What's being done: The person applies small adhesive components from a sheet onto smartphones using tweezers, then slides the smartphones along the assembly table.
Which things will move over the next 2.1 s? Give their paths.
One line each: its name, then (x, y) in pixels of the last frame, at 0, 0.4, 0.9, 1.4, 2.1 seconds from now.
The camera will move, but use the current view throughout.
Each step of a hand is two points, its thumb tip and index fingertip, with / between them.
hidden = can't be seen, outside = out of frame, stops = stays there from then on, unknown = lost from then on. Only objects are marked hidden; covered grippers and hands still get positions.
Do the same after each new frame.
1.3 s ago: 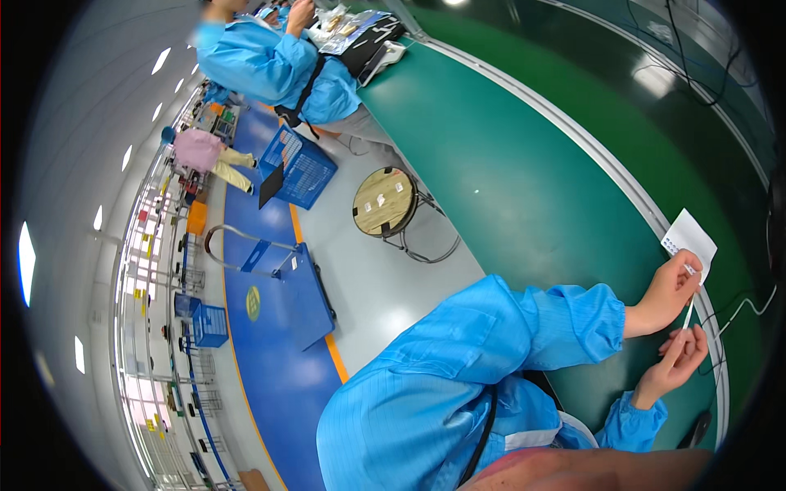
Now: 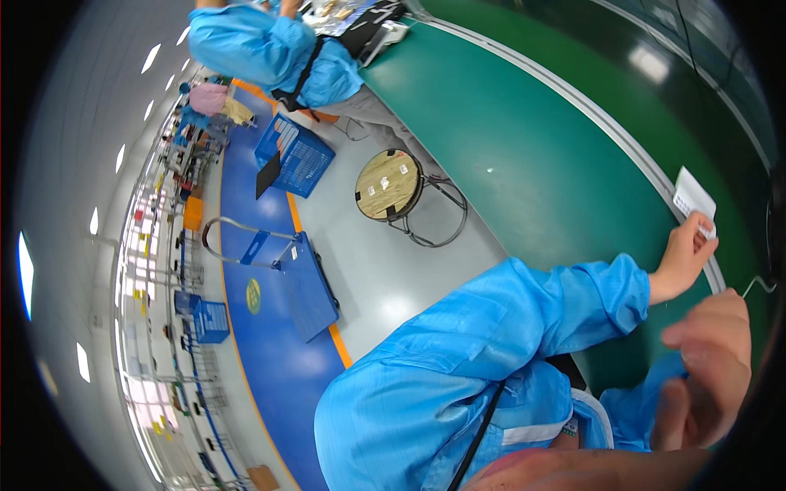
right hand: (668, 389)/(690, 352) (679, 399)/(703, 373) unknown

